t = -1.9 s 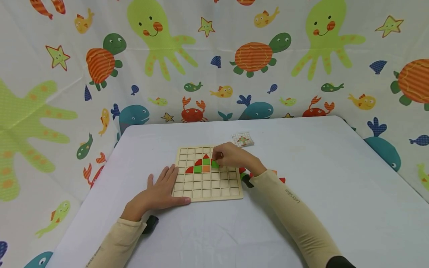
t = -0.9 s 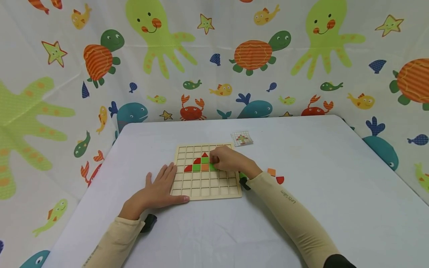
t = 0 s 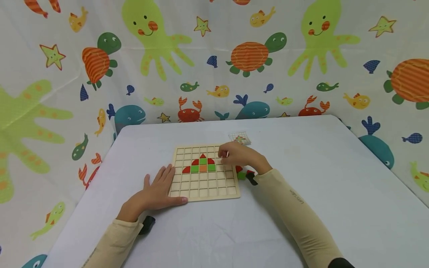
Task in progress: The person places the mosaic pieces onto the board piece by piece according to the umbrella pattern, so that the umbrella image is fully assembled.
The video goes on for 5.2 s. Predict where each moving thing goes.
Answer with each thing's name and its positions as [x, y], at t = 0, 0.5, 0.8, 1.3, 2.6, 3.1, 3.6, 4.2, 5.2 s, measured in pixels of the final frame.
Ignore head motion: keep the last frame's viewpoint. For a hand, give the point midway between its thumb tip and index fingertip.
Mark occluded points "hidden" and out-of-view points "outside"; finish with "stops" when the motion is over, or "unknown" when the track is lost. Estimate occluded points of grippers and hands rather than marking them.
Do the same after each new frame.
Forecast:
red quarter-circle mosaic piece: [239, 169] [239, 169] [237, 168] [238, 158] [236, 150] [231, 151] [222, 158] [221, 164] [221, 164]
right hand: [216, 161] [229, 163] [235, 169] [235, 161] [231, 150] [226, 150] [219, 157] [217, 164] [217, 166]

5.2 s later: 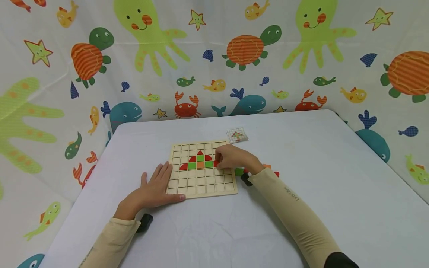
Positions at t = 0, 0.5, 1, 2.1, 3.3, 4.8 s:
red quarter-circle mosaic piece: [246, 170] [246, 170] [246, 170] [246, 170] [245, 163] [242, 157]
right hand: [212, 166] [213, 166] [213, 166] [234, 162] [241, 166] [237, 157]

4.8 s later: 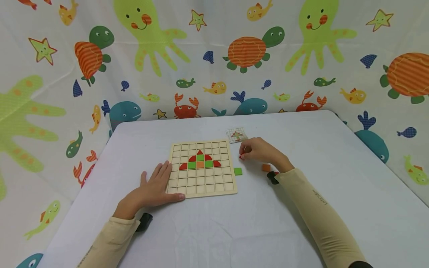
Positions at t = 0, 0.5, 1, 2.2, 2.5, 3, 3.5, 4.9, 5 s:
green square mosaic piece: [238, 171] [238, 171] [238, 171] [229, 162] [219, 160] [203, 163] [204, 175] stops
right hand: [237, 157] [238, 160] [235, 170] [226, 162] [216, 159] [200, 162] [200, 172] [203, 168] [207, 164]

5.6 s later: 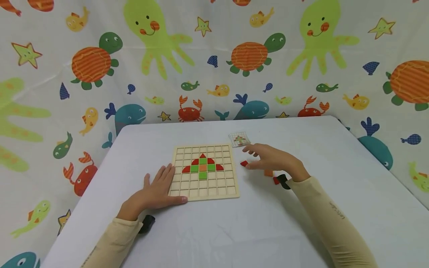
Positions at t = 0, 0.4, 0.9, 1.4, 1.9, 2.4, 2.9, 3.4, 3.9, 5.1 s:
orange square mosaic piece: [268, 173] [268, 173] [268, 173] [268, 173] [264, 170] [256, 162] [239, 157] [227, 162] [209, 167] [204, 187]
right hand: [241, 160] [258, 171] [263, 174] [262, 173] [258, 172] [250, 162] [235, 156] [222, 160] [204, 167] [199, 187]

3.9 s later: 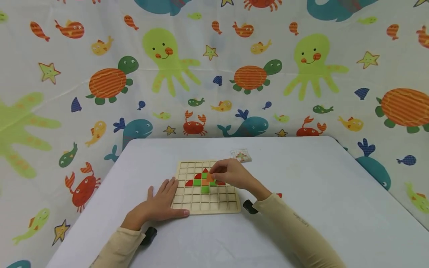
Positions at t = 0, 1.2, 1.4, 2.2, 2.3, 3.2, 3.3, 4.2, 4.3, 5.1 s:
red quarter-circle mosaic piece: [246, 178] [246, 178] [246, 178] [246, 178] [246, 178] [246, 178] [246, 178] [246, 176] [246, 175] [236, 163]
orange square mosaic piece: [210, 178] [205, 197] stops
right hand: [206, 177] [200, 196] [200, 197] [199, 197] [199, 197] [238, 175] [242, 176] [244, 179] [244, 178] [231, 161]

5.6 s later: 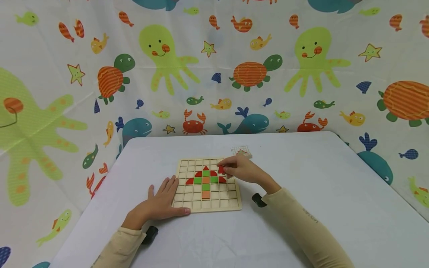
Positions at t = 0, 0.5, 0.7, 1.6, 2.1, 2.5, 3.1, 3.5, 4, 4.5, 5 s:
red quarter-circle mosaic piece: [222, 170] [209, 188] [208, 193] [203, 203] stops
right hand: [217, 169] [206, 187] [204, 193] [201, 203] [201, 204] [201, 203] [205, 203] [203, 204] [203, 198] [206, 190] [240, 179]

